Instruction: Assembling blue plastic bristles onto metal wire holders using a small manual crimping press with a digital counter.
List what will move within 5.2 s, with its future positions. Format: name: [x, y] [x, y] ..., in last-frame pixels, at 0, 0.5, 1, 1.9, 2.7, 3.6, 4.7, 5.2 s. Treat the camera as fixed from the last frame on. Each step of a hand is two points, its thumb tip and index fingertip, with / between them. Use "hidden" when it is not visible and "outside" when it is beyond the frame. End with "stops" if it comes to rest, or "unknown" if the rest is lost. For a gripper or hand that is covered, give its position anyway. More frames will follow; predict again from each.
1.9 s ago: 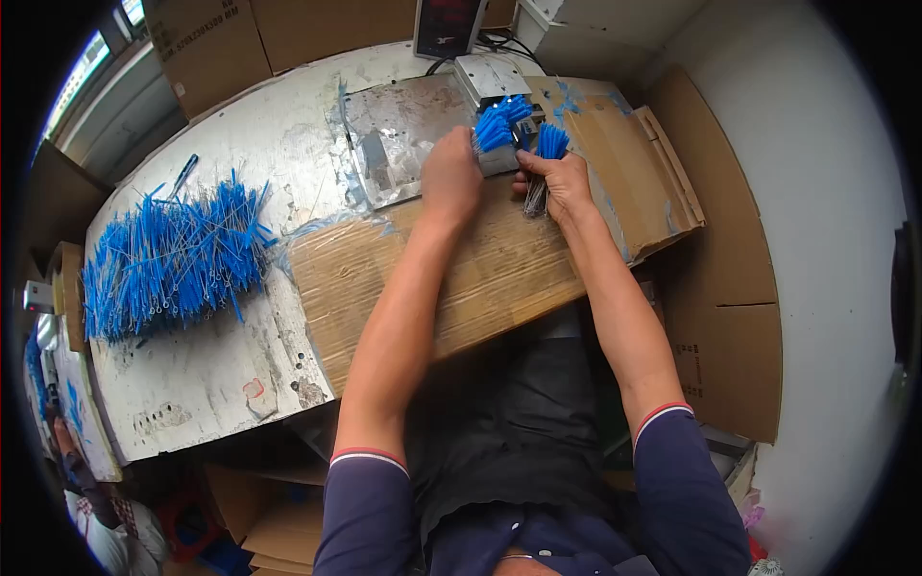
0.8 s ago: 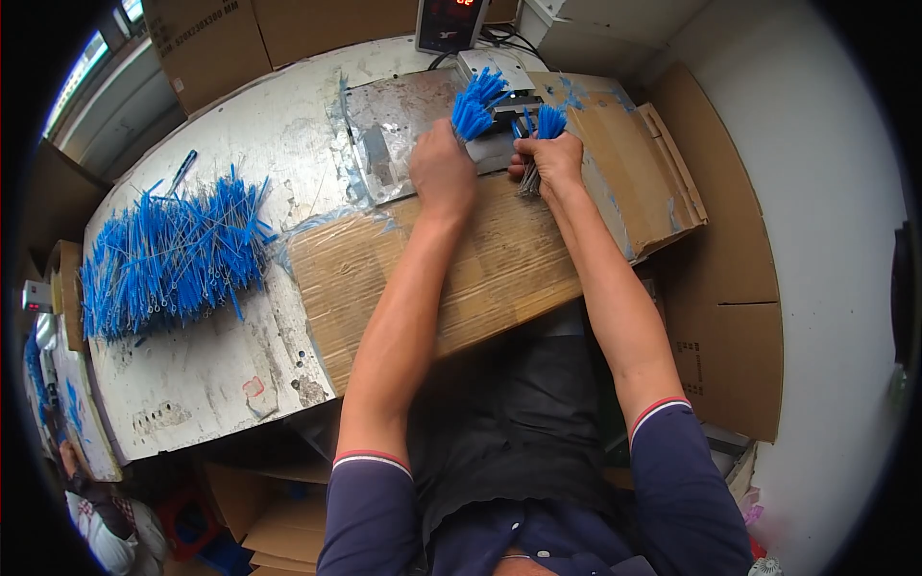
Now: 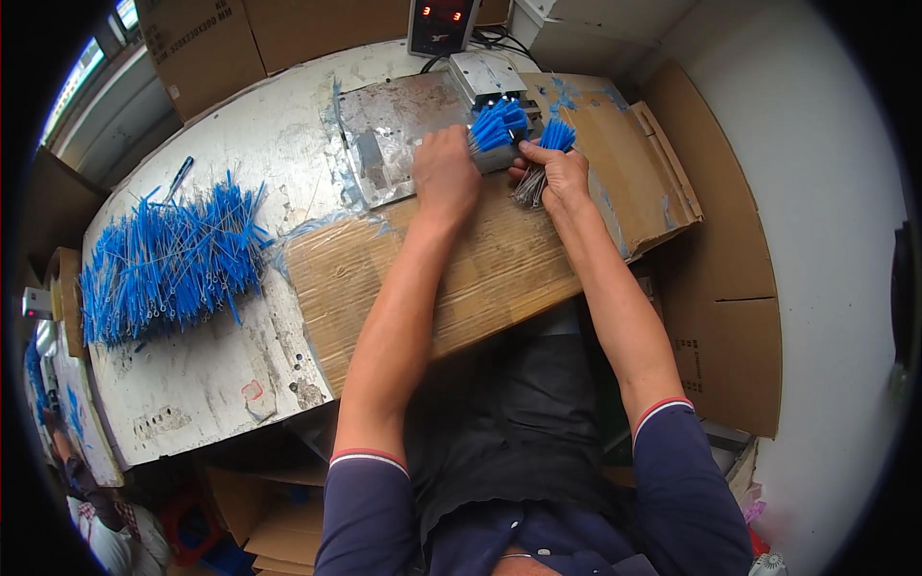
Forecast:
bunch of blue-tipped wire brushes: [493, 127] [475, 119] [465, 110] [488, 122] [473, 119] [466, 111] [493, 129] [468, 115]
bunch of blue-tipped wire brushes: [545, 160] [546, 167] [535, 147] [539, 158] [534, 162] [528, 148] [544, 168] [534, 154]
left hand: [459, 152]/[463, 134] [451, 145]/[452, 141] [444, 141]/[444, 138] [459, 148]/[461, 143] [451, 148]/[451, 144] [447, 141]/[444, 135] [460, 151]/[464, 143] [448, 142]/[447, 142]

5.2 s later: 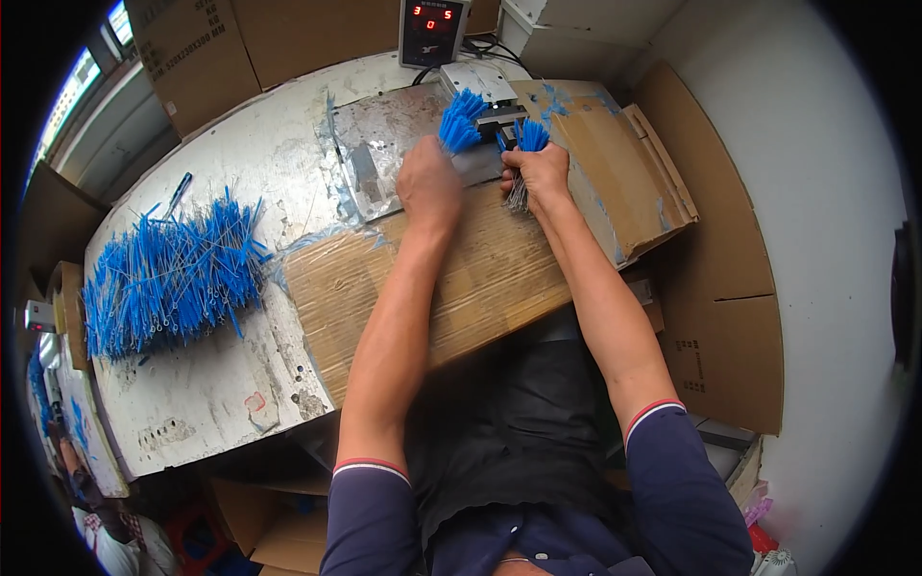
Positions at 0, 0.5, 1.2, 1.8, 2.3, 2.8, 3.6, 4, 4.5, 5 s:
bunch of blue-tipped wire brushes: [460, 125] [472, 130] [481, 137] [461, 125] [469, 126] [477, 134] [459, 120] [475, 121] [446, 118] [448, 120]
bunch of blue-tipped wire brushes: [526, 161] [525, 158] [534, 168] [528, 159] [527, 158] [524, 166] [520, 171] [504, 180] [528, 174] [525, 160]
left hand: [440, 153]/[439, 153] [447, 156]/[446, 145] [449, 160]/[454, 157] [440, 155]/[437, 150] [447, 154]/[443, 146] [449, 160]/[451, 152] [448, 153]/[438, 148] [472, 147]/[467, 139] [445, 146]/[440, 140] [443, 148]/[435, 139]
right hand: [502, 153]/[513, 151] [502, 150]/[510, 150] [512, 154]/[522, 152] [504, 154]/[515, 154] [504, 145]/[511, 150] [507, 152]/[510, 149] [502, 165]/[505, 165] [482, 177]/[484, 169] [505, 165]/[511, 161] [506, 151]/[513, 152]

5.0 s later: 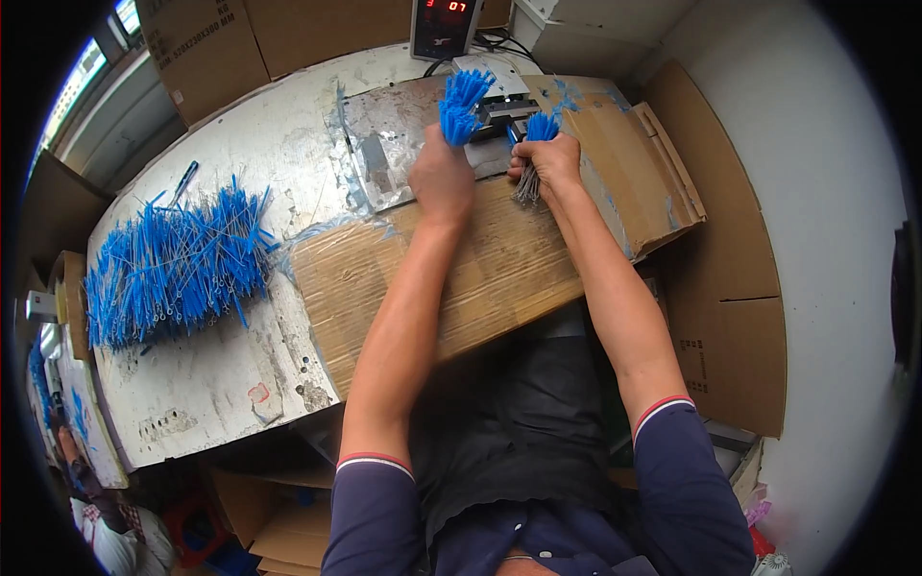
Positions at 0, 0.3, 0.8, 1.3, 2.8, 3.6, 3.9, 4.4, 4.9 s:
bunch of blue-tipped wire brushes: [460, 112] [489, 121] [496, 126] [484, 126] [490, 123] [467, 117] [467, 115] [493, 125] [500, 132]
left hand: [454, 140]/[446, 131] [463, 149]/[458, 137] [469, 154]/[468, 140] [457, 153]/[458, 146] [465, 152]/[462, 139] [448, 149]/[448, 144] [449, 144]/[447, 141] [464, 151]/[466, 142] [467, 154]/[470, 143]

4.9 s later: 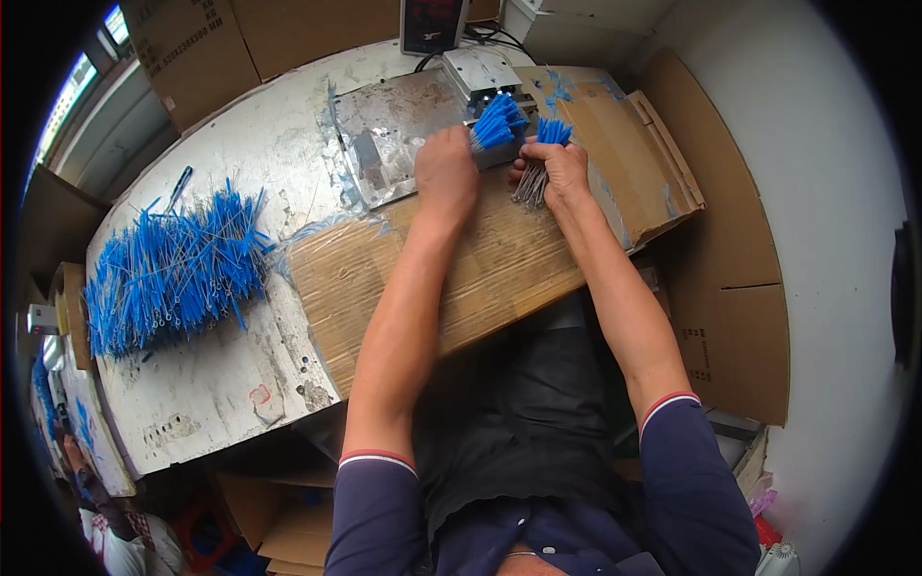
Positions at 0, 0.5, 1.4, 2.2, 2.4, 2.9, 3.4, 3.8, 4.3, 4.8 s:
bunch of blue-tipped wire brushes: [493, 125] [458, 108] [481, 116] [475, 119] [465, 110] [466, 110] [489, 119] [486, 120] [465, 112] [461, 109]
bunch of blue-tipped wire brushes: [542, 160] [531, 156] [532, 149] [531, 157] [531, 146] [527, 145] [532, 147] [534, 154] [530, 155] [526, 147]
left hand: [460, 148]/[463, 137] [447, 141]/[439, 137] [460, 145]/[455, 132] [450, 145]/[450, 138] [447, 139]/[442, 136] [447, 139]/[442, 132] [461, 147]/[459, 133] [459, 150]/[458, 132] [446, 144]/[443, 138] [448, 142]/[438, 136]
right hand: [523, 146]/[530, 140] [511, 150]/[520, 144] [515, 134]/[517, 134] [510, 148]/[519, 144] [510, 140]/[519, 135] [505, 139]/[517, 135] [511, 133]/[516, 134] [513, 140]/[519, 137] [507, 146]/[516, 140] [503, 140]/[514, 135]

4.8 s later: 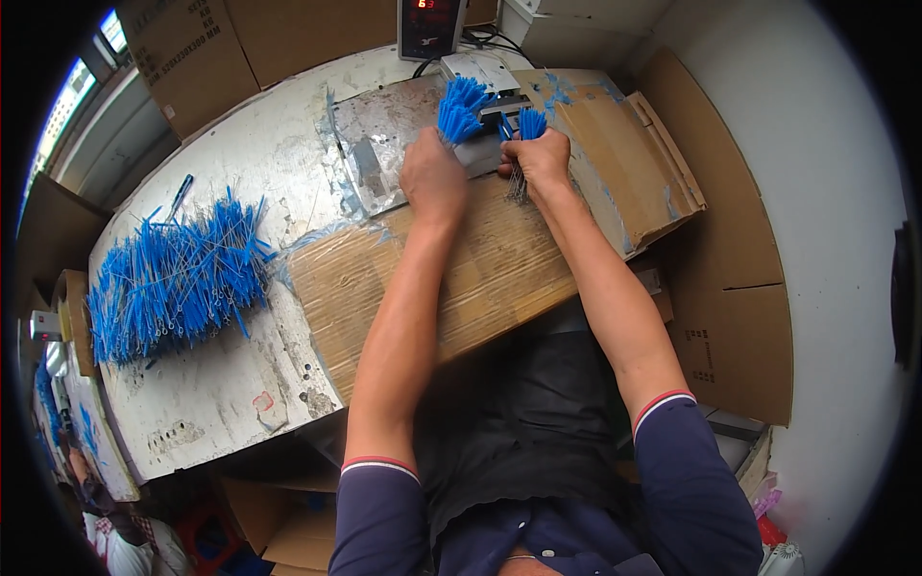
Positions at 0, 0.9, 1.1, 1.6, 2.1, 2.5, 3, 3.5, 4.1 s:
bunch of blue-tipped wire brushes: [460, 114] [476, 120] [484, 125] [461, 116] [463, 115] [482, 120] [484, 126] [458, 113] [466, 116]
left hand: [448, 147]/[437, 141] [454, 150]/[449, 140] [458, 153]/[454, 139] [444, 151]/[440, 143] [449, 146]/[439, 140] [459, 152]/[451, 142] [458, 154]/[455, 137] [444, 145]/[437, 138] [449, 144]/[441, 137]

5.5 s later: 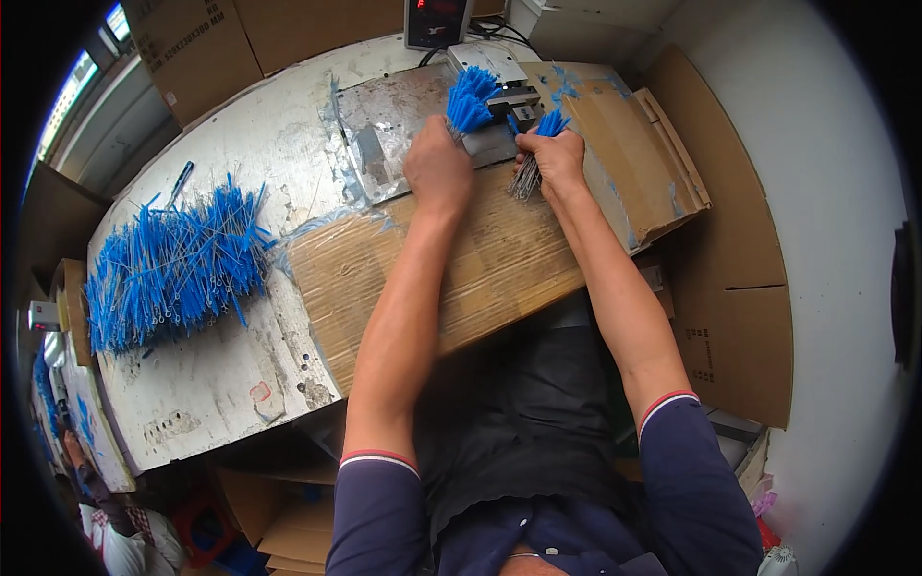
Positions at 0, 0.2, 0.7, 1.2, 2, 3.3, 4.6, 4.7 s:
bunch of blue-tipped wire brushes: [468, 105] [469, 105] [472, 102] [483, 113] [491, 124] hidden [492, 102] [481, 99]
bunch of blue-tipped wire brushes: [537, 151] [535, 145] [538, 143] [528, 152] [538, 151] [585, 136] [576, 132] [570, 131]
left hand: [451, 137]/[446, 130] [451, 139]/[447, 129] [450, 134]/[449, 128] [457, 143]/[454, 130] [458, 150]/[462, 135] [530, 156]/[521, 156] [505, 123]/[489, 108] [499, 125]/[483, 110]
right hand: [518, 138]/[529, 136] [514, 132]/[526, 131] [515, 130]/[528, 128] [517, 130]/[518, 131] [518, 134]/[525, 132] [584, 129]/[587, 117] [561, 116]/[558, 125] [559, 117]/[555, 123]

